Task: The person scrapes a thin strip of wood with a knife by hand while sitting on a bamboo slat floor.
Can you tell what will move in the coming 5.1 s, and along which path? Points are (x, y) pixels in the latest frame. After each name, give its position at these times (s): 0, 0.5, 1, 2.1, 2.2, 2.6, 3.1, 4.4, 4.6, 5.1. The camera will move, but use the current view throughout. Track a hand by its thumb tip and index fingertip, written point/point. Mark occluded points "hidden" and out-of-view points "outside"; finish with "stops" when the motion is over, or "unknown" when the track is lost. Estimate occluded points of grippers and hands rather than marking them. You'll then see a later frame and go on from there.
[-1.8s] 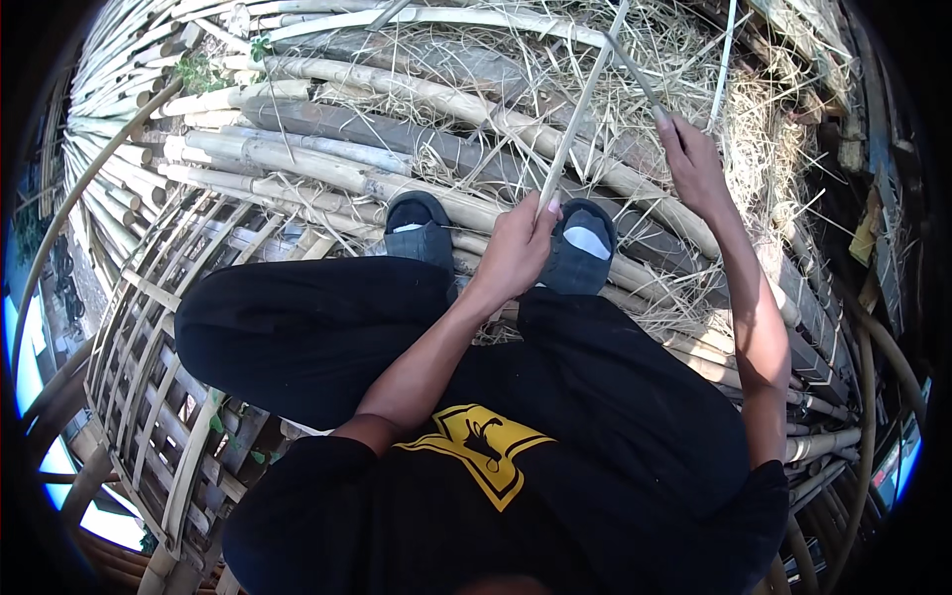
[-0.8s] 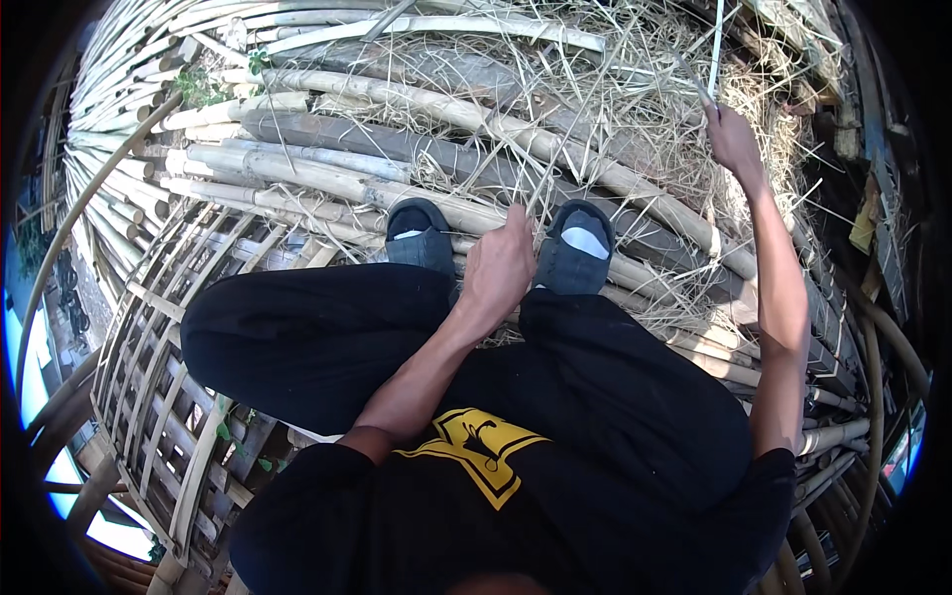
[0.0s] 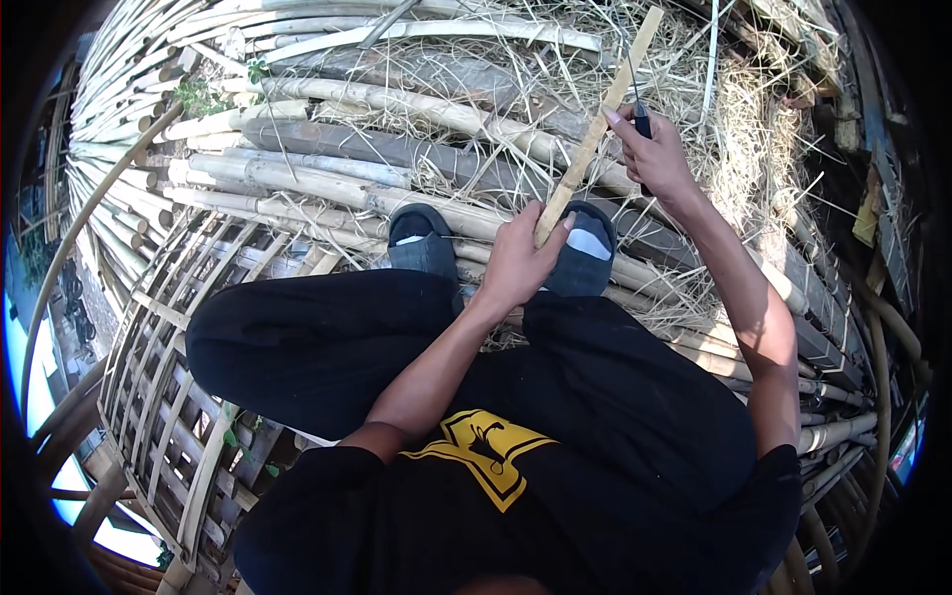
thin bamboo strip: (580, 164) (554, 159) (548, 175) (556, 165) (546, 166) (550, 169) (533, 169) (539, 163) (525, 162) (549, 170)
knife with black handle: (638, 101) (559, 184) (639, 96) (609, 106) (597, 128) (574, 157) (561, 146) (554, 169) (568, 127) (658, 58)
left hand: (567, 217)/(554, 220) (540, 208)/(532, 224) (545, 211)/(535, 231) (555, 195)/(562, 212) (552, 193)/(559, 208) (552, 200)/(553, 207) (535, 196)/(525, 207) (536, 188)/(540, 216) (526, 186)/(530, 215) (544, 199)/(542, 228)
right hand: (609, 114)/(610, 131) (576, 198)/(592, 200) (650, 110)/(660, 126) (598, 123)/(603, 146) (593, 155)/(618, 177) (576, 176)/(588, 177) (580, 157)/(585, 155) (568, 178)/(580, 180) (591, 136)/(600, 137) (668, 85)/(677, 95)

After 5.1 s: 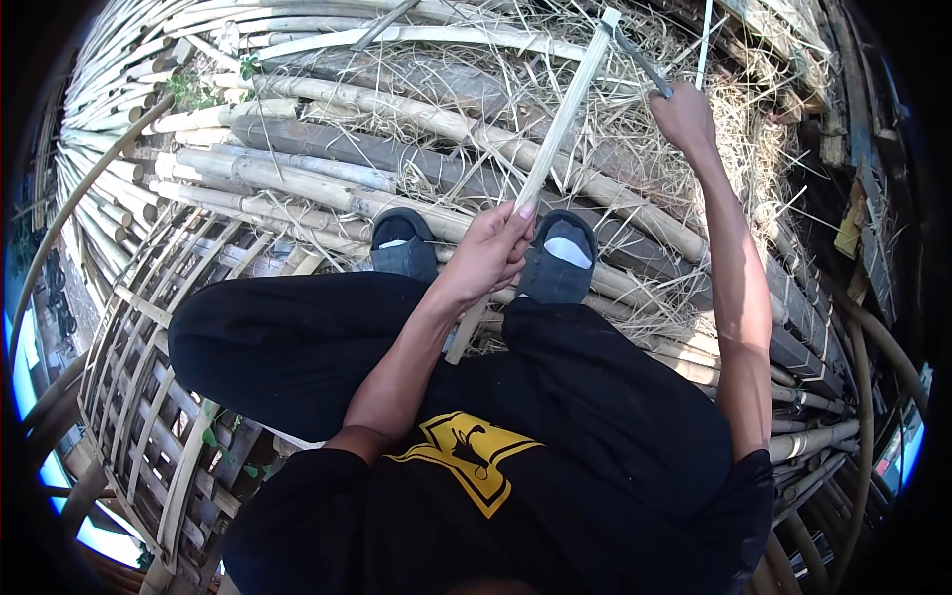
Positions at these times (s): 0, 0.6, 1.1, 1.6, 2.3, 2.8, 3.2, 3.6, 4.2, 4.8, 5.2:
thin bamboo strip: (537, 178) (563, 197) (556, 185) (541, 174) (556, 190) (549, 187) (549, 182) (543, 188) (561, 175) (558, 157) (541, 165)
knife with black handle: (650, 73) (686, 74) (616, 120) (749, 92) (730, 99) (597, 130) (764, 106) (597, 137) (654, 118) (596, 146) (552, 197)
left hand: (531, 207)/(527, 235) (548, 224)/(538, 252) (543, 215)/(536, 244) (526, 203)/(521, 236) (534, 219)/(515, 237) (535, 220)/(527, 252) (540, 215)/(530, 245) (561, 234)/(559, 233) (545, 220)/(533, 231) (552, 219)/(551, 237) (561, 233)/(530, 241)
right hand: (659, 100)/(667, 109) (677, 93)/(687, 104) (627, 140)/(636, 151) (732, 99)/(736, 124) (722, 111)/(724, 122) (615, 152)/(625, 160) (750, 111)/(757, 133) (562, 140)/(562, 161) (618, 115)/(614, 131) (561, 154)/(567, 176) (562, 212)/(569, 219)

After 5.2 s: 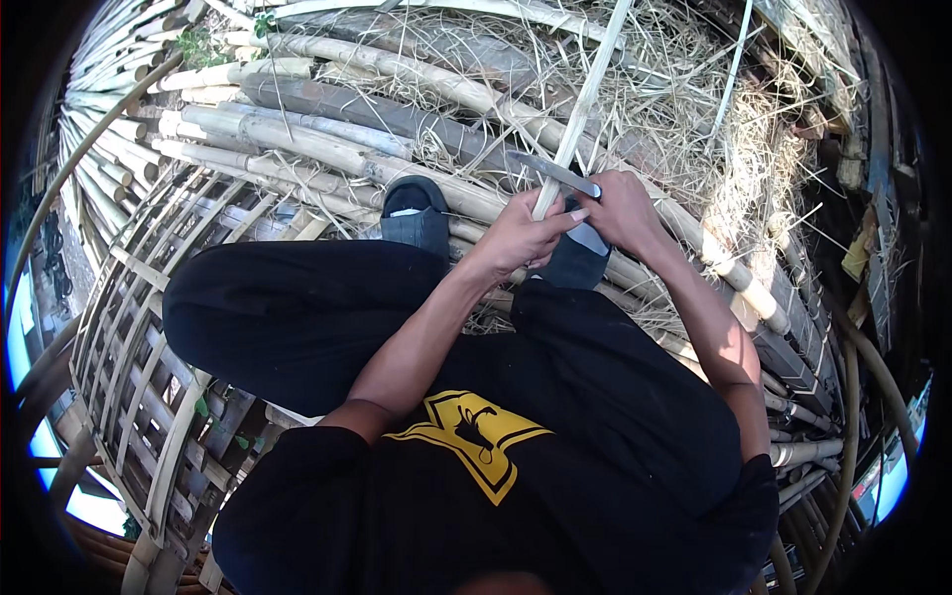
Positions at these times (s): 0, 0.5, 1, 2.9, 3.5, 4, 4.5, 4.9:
thin bamboo strip: (568, 146) (558, 141) (562, 139) (659, 199) (530, 118) (511, 78) (504, 130) (512, 200)
knife with black handle: (573, 178) (556, 185) (559, 188) (770, 88) (608, 117) (558, 137) (610, 149) (614, 124)
left hand: (582, 217)/(550, 222) (580, 214)/(555, 216) (574, 220)/(546, 217) (592, 308)/(556, 300) (565, 219)/(539, 231) (577, 225)/(564, 196) (531, 191)/(509, 137) (545, 198)/(521, 190)
right hand: (582, 196)/(587, 203) (577, 197)/(580, 198) (579, 192)/(580, 189) (736, 77)/(728, 74) (584, 111)/(562, 131) (541, 173)/(550, 158) (633, 160)/(614, 94) (624, 151)/(621, 111)

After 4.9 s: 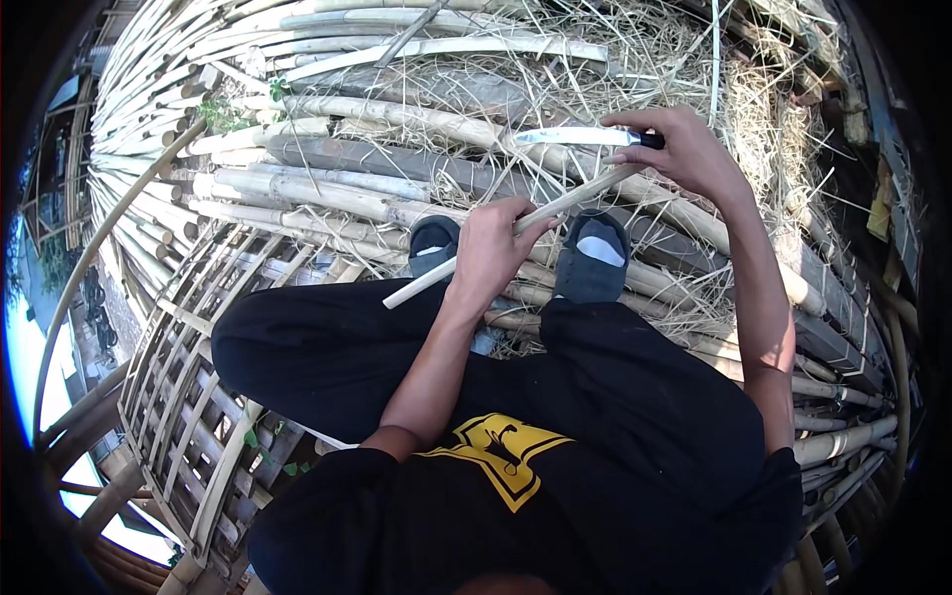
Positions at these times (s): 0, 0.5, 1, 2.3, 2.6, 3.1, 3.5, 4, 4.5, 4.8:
thin bamboo strip: (521, 226) (573, 180) (542, 186) (538, 188) (557, 197) (478, 248) (502, 213) (512, 220) stops
knife with black handle: (602, 137) (650, 98) (604, 127) (596, 100) (637, 75) (725, 73) (588, 123) (546, 182) (703, 99) (543, 182)
left hand: (551, 219)/(530, 216) (573, 189)/(567, 201) (564, 171)/(576, 186) (558, 170)/(552, 180) (572, 181)/(566, 194) (502, 218)/(499, 239) (522, 192)/(527, 212) (548, 233)/(524, 230) (537, 213)/(519, 230) (532, 199)/(533, 218)
right hand: (616, 161)/(608, 123) (626, 102)/(621, 120) (589, 145)/(596, 163) (626, 112)/(632, 113) (665, 86)/(673, 89) (731, 89)/(741, 96) (582, 144)/(615, 163) (571, 196)/(582, 198) (688, 111)/(699, 136) (565, 196)/(586, 204)

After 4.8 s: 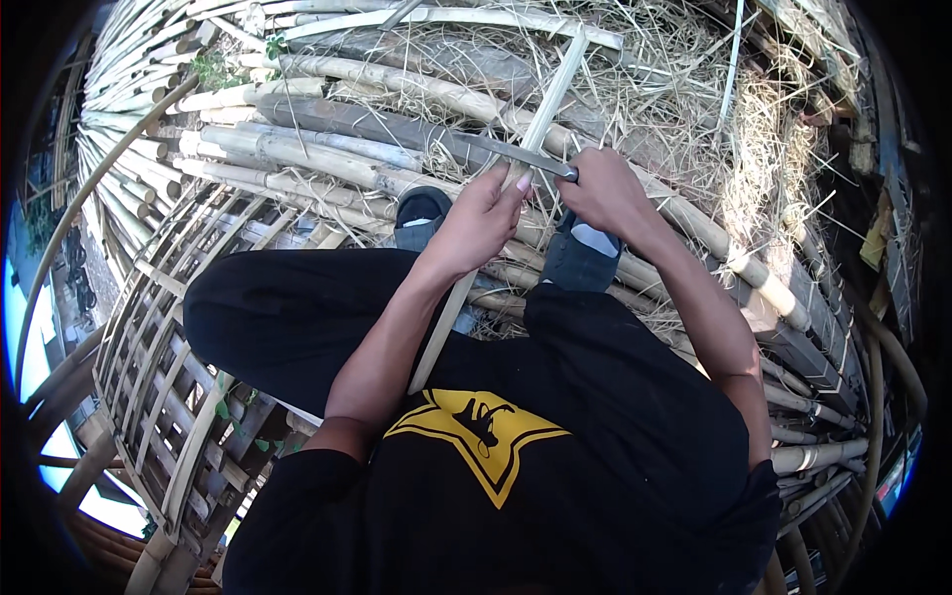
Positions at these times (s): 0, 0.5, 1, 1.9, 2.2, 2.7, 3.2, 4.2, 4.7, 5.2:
thin bamboo strip: (503, 201) (509, 206) (503, 216) (504, 203) (514, 235) (507, 214) (519, 222) (504, 203) (516, 217) (506, 222)
knife with black handle: (541, 162) (727, 110) (541, 175) (527, 165) (683, 97) (533, 170) (678, 89) (736, 103) (554, 169) (779, 117)
left hand: (531, 179)/(529, 198) (530, 197)/(528, 210) (526, 196)/(514, 205) (520, 185)/(512, 192) (533, 228)/(518, 236) (527, 197)/(515, 205) (537, 215)/(523, 225) (511, 186)/(521, 211) (534, 200)/(530, 211) (523, 203)/(524, 222)
right hand: (563, 179)/(583, 189) (715, 124)/(720, 143) (564, 189)/(577, 192) (557, 180)/(570, 185) (678, 121)/(681, 133) (562, 189)/(577, 195) (673, 104)/(679, 122) (719, 111)/(726, 136) (579, 189)/(595, 195) (763, 123)/(768, 148)

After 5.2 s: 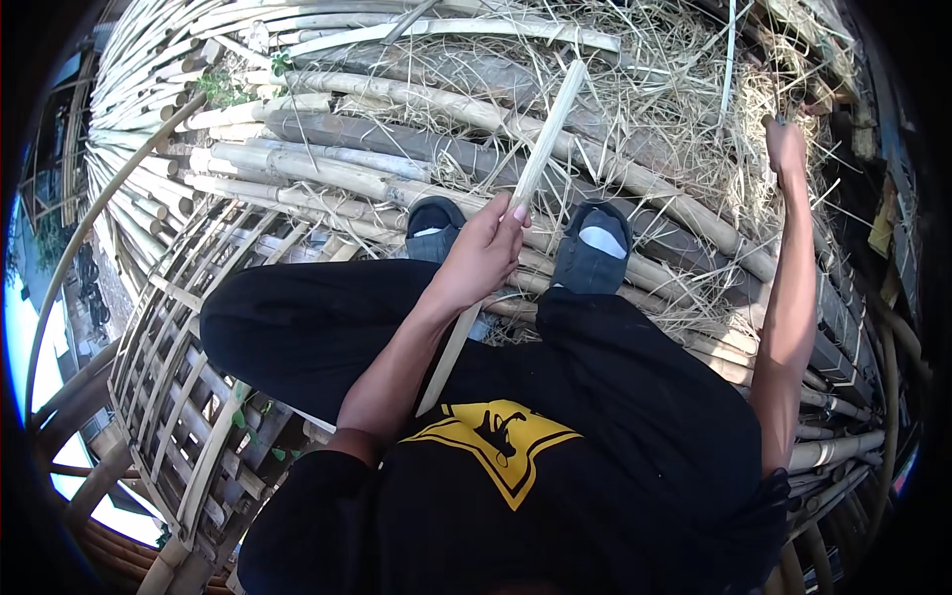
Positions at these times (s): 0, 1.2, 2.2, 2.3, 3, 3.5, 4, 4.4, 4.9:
thin bamboo strip: (510, 228) (499, 217) (502, 225) (510, 225) (493, 235) (506, 232) (505, 226) (509, 210) (499, 209)
knife with black handle: (778, 107) (724, 81) (713, 90) (631, 111) (780, 117) (551, 199) (799, 104) (559, 180) (548, 168)
left hand: (526, 208)/(528, 227) (514, 193)/(520, 215) (523, 203)/(519, 222) (532, 203)/(526, 220) (508, 225)/(496, 235) (522, 223)/(509, 230) (522, 214)/(510, 230) (540, 203)/(535, 213) (539, 214)/(525, 185)
right hand: (762, 114)/(769, 139) (722, 85)/(718, 109) (710, 98)/(710, 122) (643, 133)/(659, 153) (776, 118)/(780, 140) (570, 212)/(587, 212) (798, 119)/(797, 145) (585, 188)/(614, 197) (565, 173)/(581, 166)

